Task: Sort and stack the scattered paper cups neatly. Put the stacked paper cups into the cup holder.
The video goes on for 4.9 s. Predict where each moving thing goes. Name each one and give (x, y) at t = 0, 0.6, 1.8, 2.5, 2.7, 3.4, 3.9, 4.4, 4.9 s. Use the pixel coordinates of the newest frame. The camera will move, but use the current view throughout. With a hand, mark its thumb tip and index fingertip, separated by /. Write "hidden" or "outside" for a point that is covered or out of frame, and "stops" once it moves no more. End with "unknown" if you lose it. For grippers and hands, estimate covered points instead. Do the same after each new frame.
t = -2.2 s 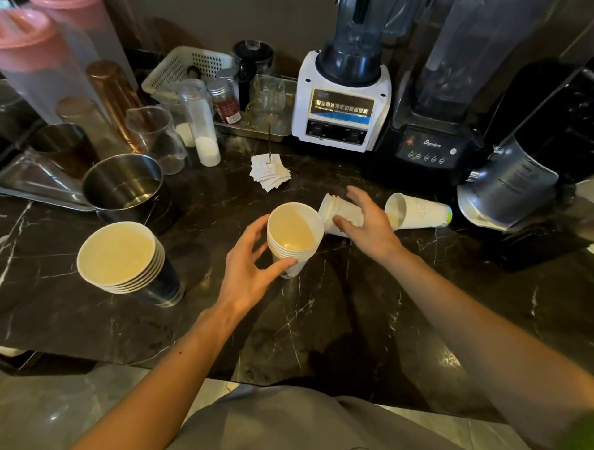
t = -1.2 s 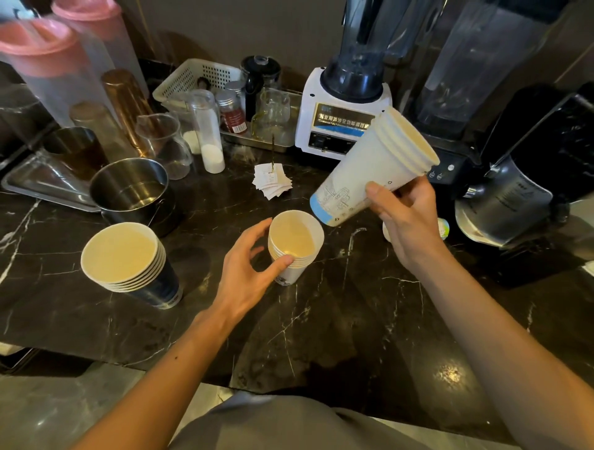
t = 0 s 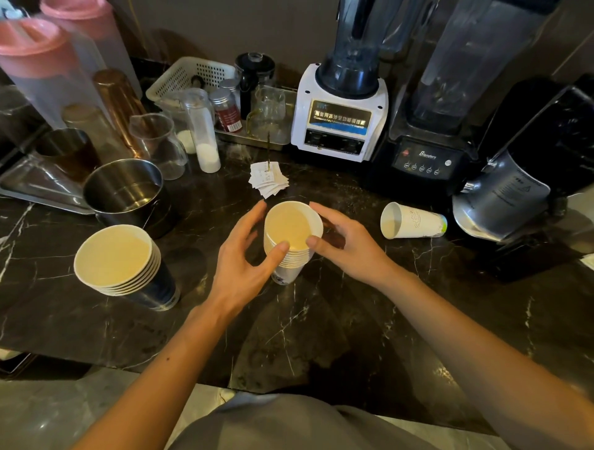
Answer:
stack of dark blue paper cups: (128, 268) (128, 268) (128, 268) (128, 268) (128, 268) (128, 268) (134, 266) (178, 240) (401, 305)
tall stack of white paper cups: (291, 244) (295, 240) (293, 255) (295, 240) (294, 241) (263, 247) (227, 240) (271, 233) (531, 395)
white paper cup with green base: (413, 222) (412, 221) (299, 212) hidden hidden hidden hidden hidden hidden
left hand: (289, 244)/(266, 202) (298, 247)/(271, 203) (288, 236)/(268, 197) (280, 233)/(272, 201) (279, 236)/(270, 203) (177, 317)/(153, 317) (167, 290)/(105, 262) (197, 275)/(157, 234) (401, 359)/(387, 286)
right hand: (307, 238)/(311, 203) (399, 245)/(407, 202) (297, 243)/(312, 186) (303, 234)/(311, 199) (299, 250)/(313, 204) (254, 284)/(271, 234) (214, 279)/(235, 232) (239, 265)/(275, 226) (464, 403)/(533, 392)

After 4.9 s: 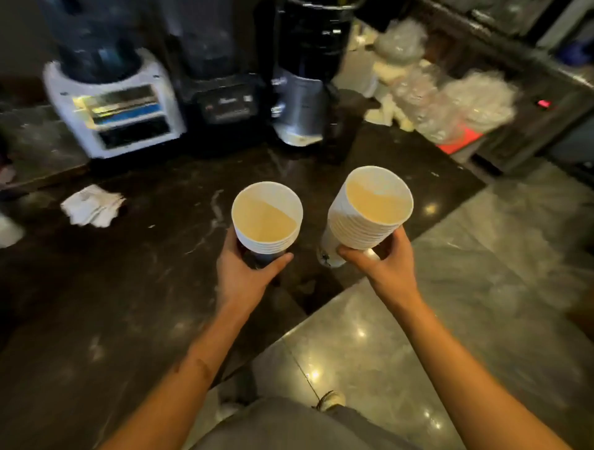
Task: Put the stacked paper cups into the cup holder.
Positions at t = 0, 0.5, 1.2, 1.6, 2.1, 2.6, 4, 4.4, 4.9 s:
stack of dark blue paper cups: (266, 224) (511, 243) outside outside outside outside outside outside outside
tall stack of white paper cups: (364, 216) outside outside outside outside outside outside outside outside
left hand: (290, 259)/(249, 218) (525, 285)/(499, 232) outside outside outside outside outside outside unknown
right hand: (338, 252)/(365, 214) (590, 306)/outside outside outside outside outside outside outside unknown

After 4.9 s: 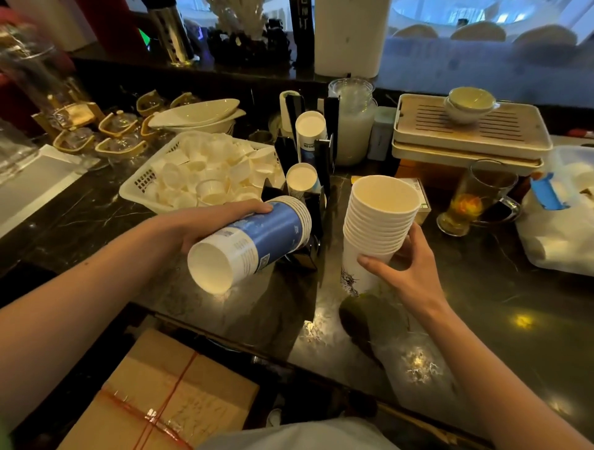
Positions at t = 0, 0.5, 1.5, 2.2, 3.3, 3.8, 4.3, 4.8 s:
stack of dark blue paper cups: (264, 245) (282, 231) (294, 231) (284, 229) stops
tall stack of white paper cups: (374, 235) (377, 230) (355, 226) (321, 209) (300, 142) (295, 169) stops

